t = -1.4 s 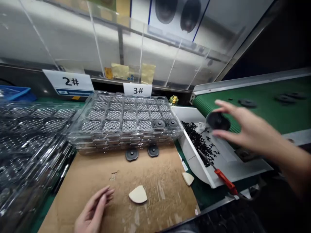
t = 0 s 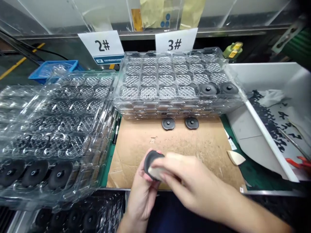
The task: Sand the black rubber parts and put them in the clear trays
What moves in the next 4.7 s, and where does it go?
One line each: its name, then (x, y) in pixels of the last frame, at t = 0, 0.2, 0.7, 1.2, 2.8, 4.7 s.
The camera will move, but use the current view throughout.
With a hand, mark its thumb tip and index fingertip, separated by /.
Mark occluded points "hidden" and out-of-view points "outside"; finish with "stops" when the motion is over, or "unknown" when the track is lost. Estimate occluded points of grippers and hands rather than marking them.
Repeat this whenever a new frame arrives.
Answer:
black rubber disc part: (153, 164) (159, 170) (174, 173) (190, 201) (166, 153) (162, 166)
cream wedge-shaped sanding sponge: (156, 172) (163, 184) (194, 173) hidden (160, 156) (178, 180)
left hand: (154, 167)/(154, 150) (159, 171)/(158, 153) (172, 179)/(165, 154) (181, 176)/(190, 183) (167, 166)/(161, 146) (156, 175)/(155, 151)
right hand: (157, 171)/(143, 165) (170, 183)/(153, 176) (202, 179)/(185, 171) (192, 188)/(177, 190) (178, 174)/(164, 158) (189, 181)/(173, 169)

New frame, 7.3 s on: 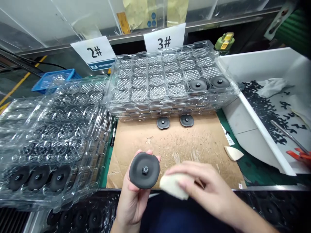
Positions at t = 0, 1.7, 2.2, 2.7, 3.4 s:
black rubber disc part: (144, 170) (153, 190) (150, 187) (148, 179) hidden
cream wedge-shaped sanding sponge: (176, 185) (165, 146) (174, 158) (146, 164) (135, 190)
left hand: (136, 179)/(140, 154) (141, 200)/(150, 164) (136, 195)/(151, 163) (136, 188)/(140, 163) unknown
right hand: (178, 182)/(165, 180) (170, 154)/(158, 145) (173, 167)/(164, 155) (163, 168)/(146, 165) (161, 200)/(141, 190)

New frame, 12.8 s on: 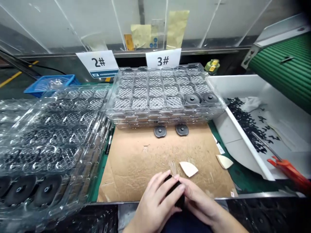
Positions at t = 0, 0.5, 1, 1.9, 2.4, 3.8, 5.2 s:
black rubber disc part: (175, 192) (160, 183) (163, 179) (169, 199) hidden hidden (167, 185)
cream wedge-shaped sanding sponge: (189, 169) (191, 169) (172, 196) (174, 183) (173, 178) (166, 218) (177, 162)
left hand: (174, 207)/(182, 188) (155, 188)/(159, 169) (158, 186)/(157, 166) (165, 199)/(165, 172) unknown
right hand: (185, 187)/(165, 177) (191, 174)/(189, 164) (177, 198)/(165, 184) (190, 205)/(170, 199) (184, 187)/(167, 182) (181, 207)/(161, 207) (182, 166)/(168, 163)

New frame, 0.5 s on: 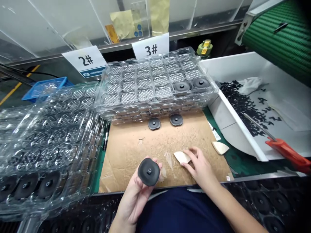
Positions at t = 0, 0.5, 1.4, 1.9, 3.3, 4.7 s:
black rubber disc part: (149, 172) (150, 168) (152, 185) hidden hidden (150, 172)
cream wedge-shaped sanding sponge: (182, 157) (143, 181) (143, 168) (143, 164) (123, 200) (155, 149)
left hand: (142, 177)/(148, 159) (143, 174)/(145, 156) (145, 185)/(150, 161) unknown
right hand: (183, 162)/(182, 153) (156, 183)/(143, 171) (164, 188)/(146, 184) (159, 173)/(144, 169) (150, 190)/(133, 192) (164, 154)/(150, 152)

